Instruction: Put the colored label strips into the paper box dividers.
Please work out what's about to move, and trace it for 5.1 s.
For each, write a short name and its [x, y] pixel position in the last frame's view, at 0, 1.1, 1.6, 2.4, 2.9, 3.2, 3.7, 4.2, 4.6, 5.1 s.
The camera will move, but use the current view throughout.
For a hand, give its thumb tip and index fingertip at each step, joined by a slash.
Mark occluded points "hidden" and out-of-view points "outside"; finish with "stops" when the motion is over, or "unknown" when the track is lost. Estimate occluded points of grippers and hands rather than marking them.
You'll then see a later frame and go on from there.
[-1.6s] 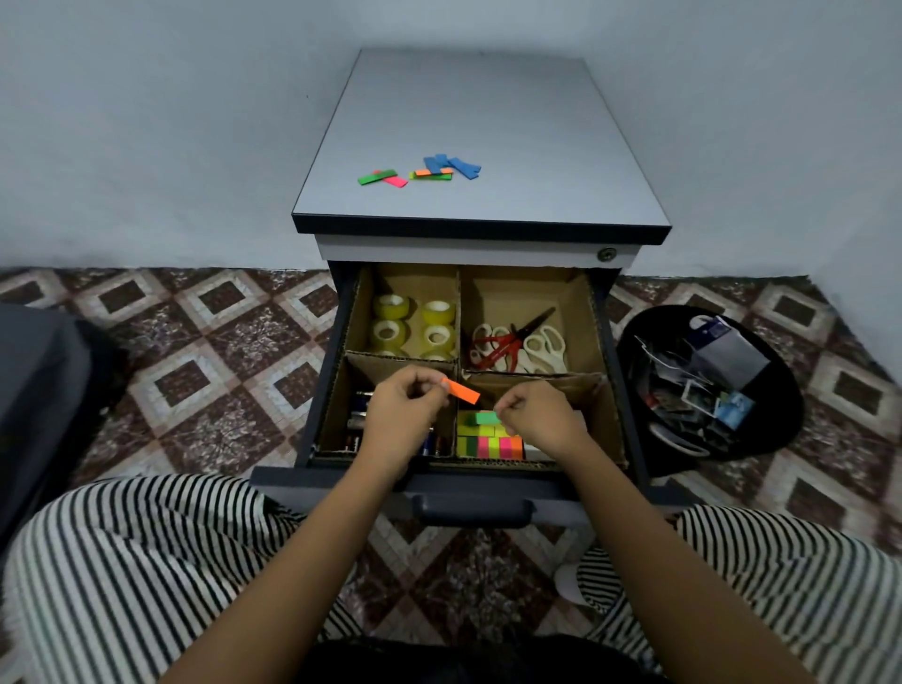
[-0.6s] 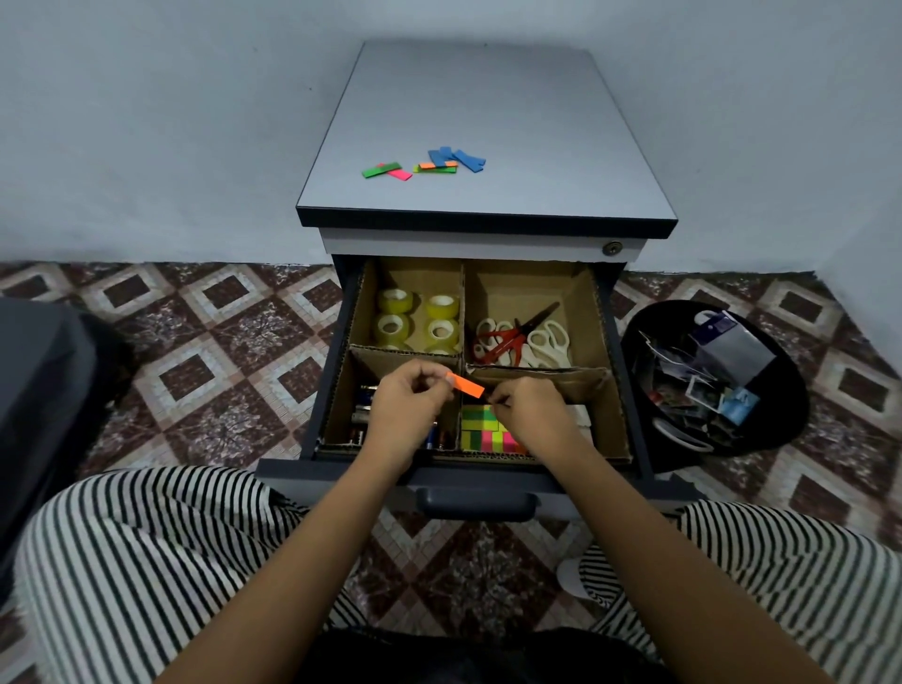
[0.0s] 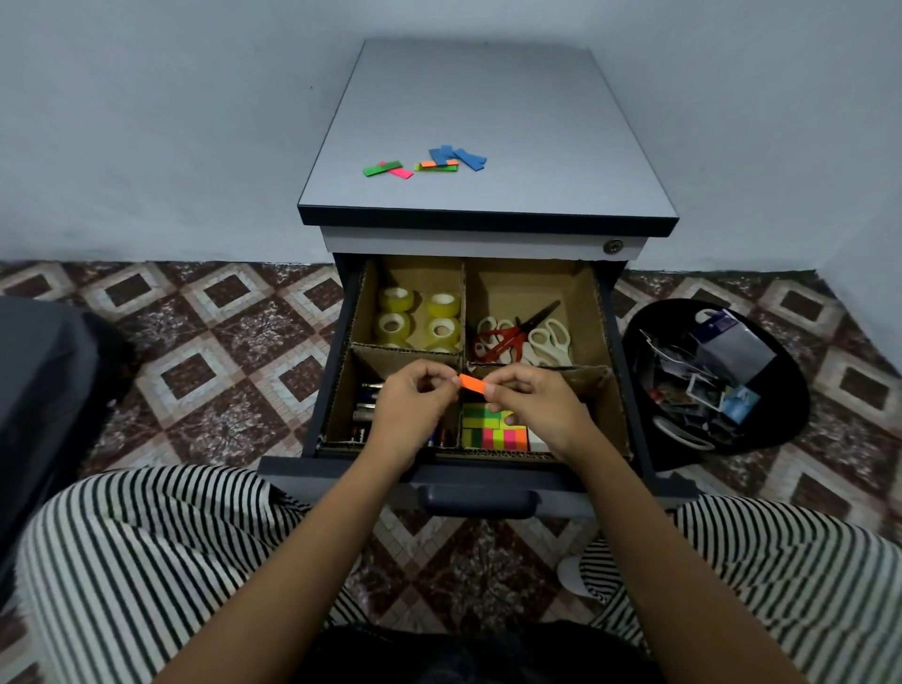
orange label strip: [475, 384] [479, 410] stops
green label strip: [382, 168] [382, 168] [382, 168] [382, 168] [388, 165] [392, 163] [391, 173] [393, 194] [443, 227] [455, 371]
blue label strip: [472, 162] [472, 162] [472, 162] [472, 162] [472, 162] [469, 156] [482, 172] [485, 195] [492, 204] [506, 398]
left hand: [454, 380]/[460, 378] [459, 382]/[458, 371] [459, 380]/[458, 369] [443, 340]/[445, 323] [410, 181]/[411, 163] [381, 175]/[376, 166] [394, 202]/[382, 207] [383, 217]/[385, 211] [420, 227]/[423, 217] [432, 366]/[441, 365]
right hand: [486, 386]/[480, 384] [504, 406]/[486, 409] [505, 405]/[493, 411] [486, 347]/[477, 357] [488, 194]/[481, 165] [486, 179]/[476, 149] [493, 196]/[492, 172] [512, 250]/[501, 224] [517, 200]/[509, 193] [525, 390]/[517, 395]

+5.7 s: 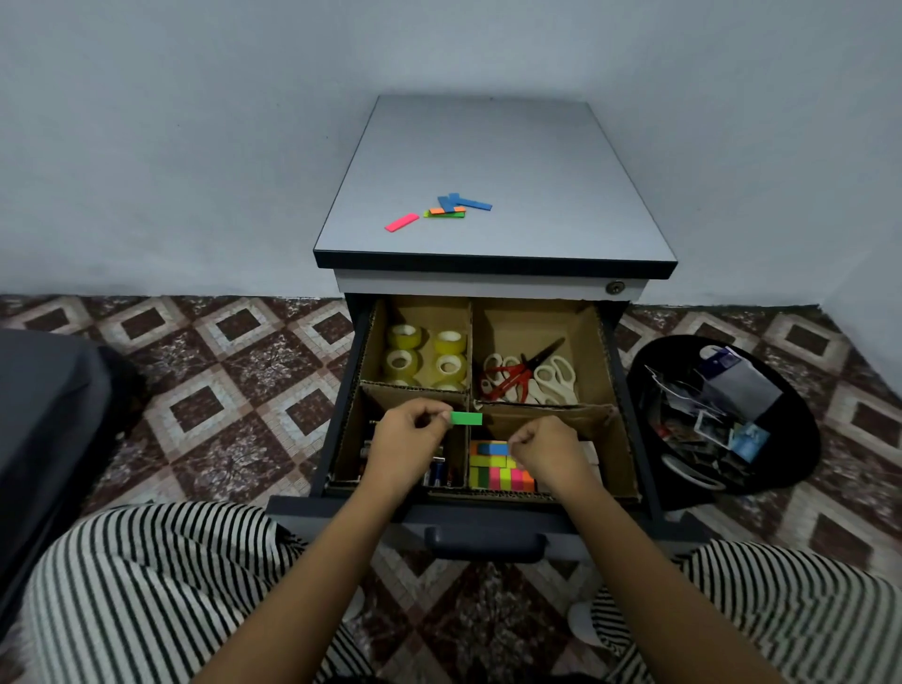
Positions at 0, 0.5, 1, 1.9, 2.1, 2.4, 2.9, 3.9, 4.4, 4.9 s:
green label strip: [465, 417] [466, 419] [467, 419] [486, 419] [498, 446] [491, 451] [490, 464] stops
left hand: [444, 411]/[455, 409] [444, 411]/[455, 409] [445, 411]/[456, 410] [454, 417]/[459, 397] [461, 456]/[456, 439] [451, 475]/[440, 491] [449, 470]/[440, 487] [448, 471]/[441, 486] [448, 472]/[441, 489] [448, 424]/[454, 419]
right hand: [518, 441]/[508, 451] [509, 441]/[501, 448] [508, 435]/[502, 441] [506, 419]/[497, 417] [517, 436]/[512, 443] [507, 451]/[497, 459] [516, 450]/[509, 457] [512, 450]/[511, 458] [514, 449]/[494, 437] [496, 401]/[489, 399]

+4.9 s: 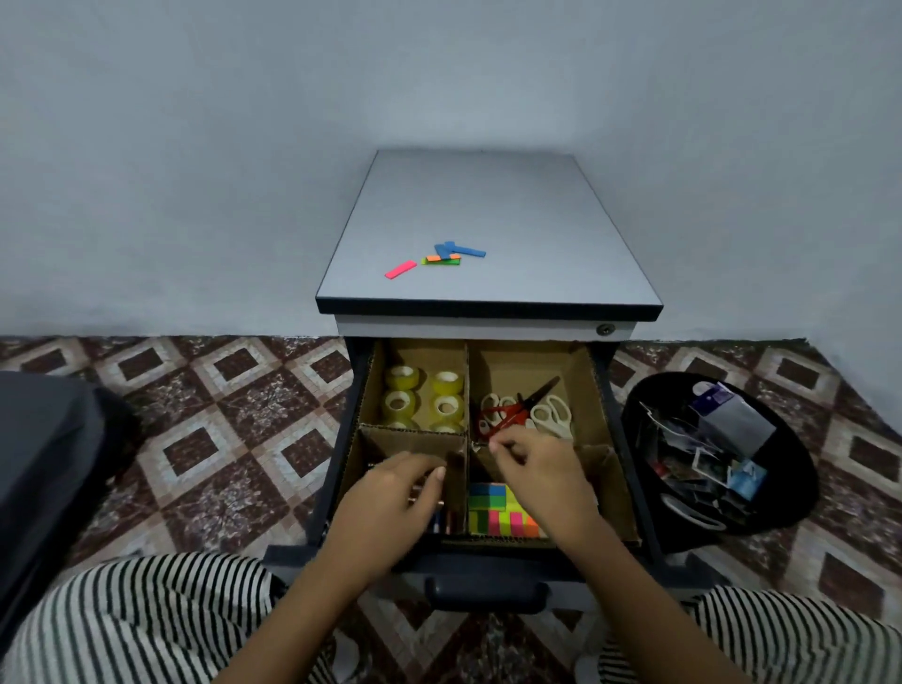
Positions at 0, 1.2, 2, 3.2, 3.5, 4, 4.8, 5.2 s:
pink label strip: [400, 269] [402, 268] [408, 282] [481, 468] [485, 468] [503, 476] [523, 490] [522, 501]
blue label strip: [450, 247] [450, 247] [470, 237] [521, 499] [520, 499] [519, 500] [519, 500] hidden
left hand: [445, 463]/[451, 457] [405, 290]/[400, 282] [402, 279]/[402, 273] [455, 462]/[465, 463] [459, 461]/[469, 462] [480, 461]/[488, 463] [365, 458]/[354, 421] [371, 459]/[344, 413]
right hand: [492, 439]/[485, 436] [460, 267]/[447, 251] [490, 228]/[486, 234] [547, 485]/[540, 495] [546, 489]/[540, 500] [513, 462]/[508, 466] [540, 480]/[535, 491] [543, 487]/[534, 495]

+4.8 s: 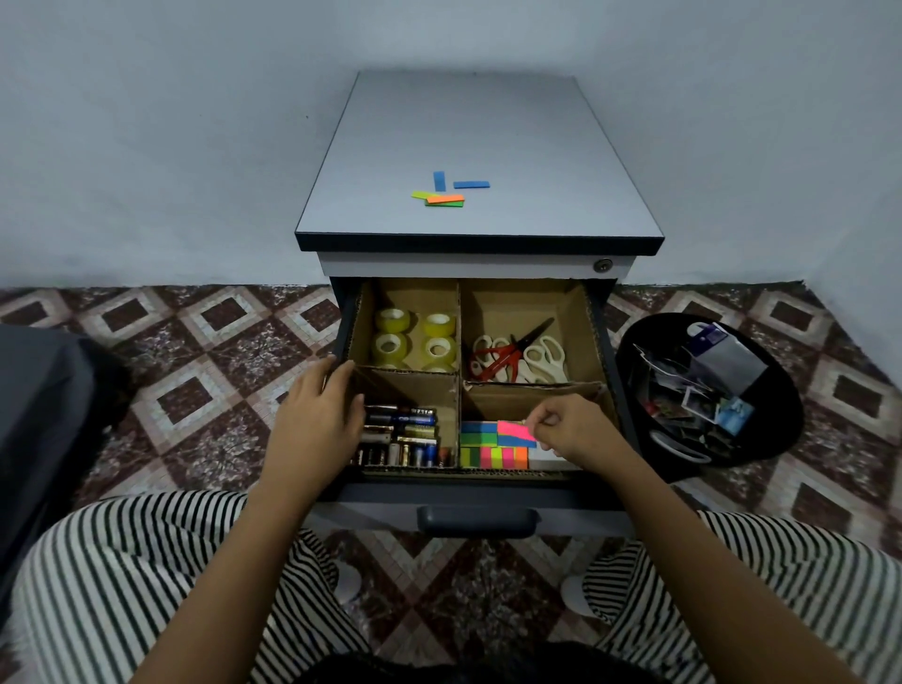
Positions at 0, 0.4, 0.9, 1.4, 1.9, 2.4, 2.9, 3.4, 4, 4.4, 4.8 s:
yellow label strip: [421, 195] [421, 195] [421, 195] [421, 195] [421, 195] [421, 195] [429, 203] [436, 212] [436, 229] [440, 229] [445, 249]
orange label strip: [445, 199] [445, 199] [445, 199] [445, 199] [445, 199] [445, 199] [442, 196] [458, 212] [468, 207] [467, 207] [484, 195]
green label strip: [445, 205] [445, 205] [445, 205] [445, 205] [445, 205] [445, 205] [445, 205] [456, 208] [468, 213] stops
left hand: [357, 402]/[344, 367] [363, 403]/[334, 359] [365, 403]/[335, 359] [366, 402]/[336, 359] [364, 401]/[336, 360] [413, 265]/[418, 239] [426, 209]/[425, 186] [434, 218]/[424, 213] [413, 244]/[416, 238] [421, 225]/[423, 217] [429, 250]/[431, 246]
right hand: [534, 422]/[528, 432] [536, 429]/[527, 437] [535, 430]/[525, 437] [525, 430]/[507, 429] [525, 427]/[509, 423] [513, 242]/[500, 239] [469, 210]/[452, 184] [476, 211]/[474, 199] [488, 196]/[487, 203] [483, 192]/[484, 202] [502, 191]/[494, 197]

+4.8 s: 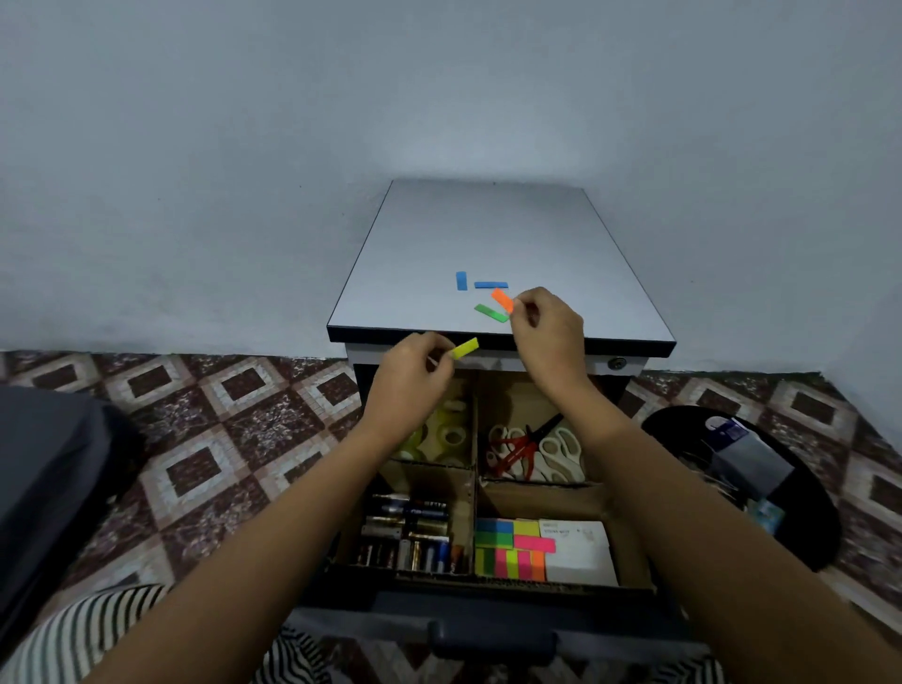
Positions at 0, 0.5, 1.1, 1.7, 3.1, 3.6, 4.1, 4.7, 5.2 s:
yellow label strip: [465, 348] [482, 493] [475, 495] [472, 497] [534, 526] [526, 531] [524, 532] [535, 534] [535, 534]
orange label strip: [503, 300] [542, 508] [531, 531] [528, 530] [529, 533] hidden hidden hidden hidden
left hand: [450, 349]/[453, 345] [466, 491]/[473, 493] [458, 493]/[463, 495] [455, 495]/[460, 496] [468, 517]/[464, 476] [470, 521]/[471, 491] [470, 521]/[472, 495] [476, 386]/[477, 369] [466, 298]/[464, 288]
right hand: [520, 298]/[512, 302] [556, 495]/[544, 495] [554, 520]/[539, 522] [557, 522]/[539, 526] [553, 523]/[545, 532] [543, 526]/[534, 531] [542, 521]/[531, 524] [526, 349]/[520, 339] [508, 328]/[502, 311]

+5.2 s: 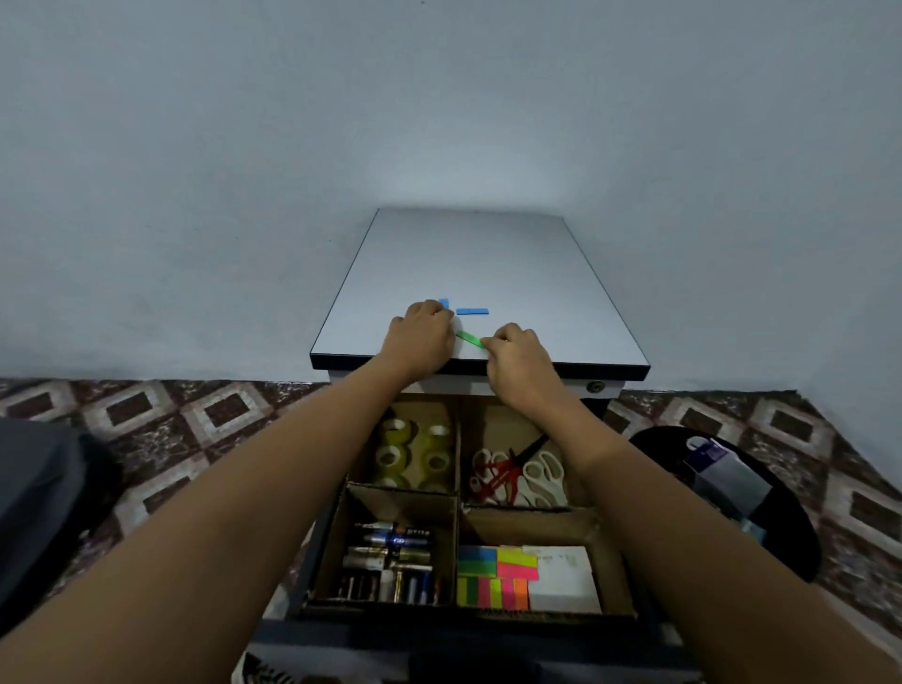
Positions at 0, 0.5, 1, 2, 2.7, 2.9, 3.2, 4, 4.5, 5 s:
green label strip: [472, 338] [474, 340] [482, 352] [490, 572] [466, 575] stops
blue label strip: [444, 305] [444, 308] [437, 341] [463, 544] [462, 546] [462, 547] [465, 542] [491, 558] [485, 580] hidden
left hand: [448, 324]/[447, 314] [459, 322]/[445, 323] [433, 373]/[433, 359] [447, 519]/[455, 523] [448, 520]/[457, 525] [448, 522]/[456, 524] [447, 520]/[456, 522] [453, 526]/[456, 530] stops
right hand: [489, 353]/[484, 336] [488, 355]/[485, 335] [502, 351]/[498, 348] [511, 552]/[499, 563] [476, 567]/[471, 567] [474, 560]/[469, 574] [485, 542]/[466, 542] [504, 540]/[494, 539] [486, 567]/[477, 564] [480, 568]/[480, 565]

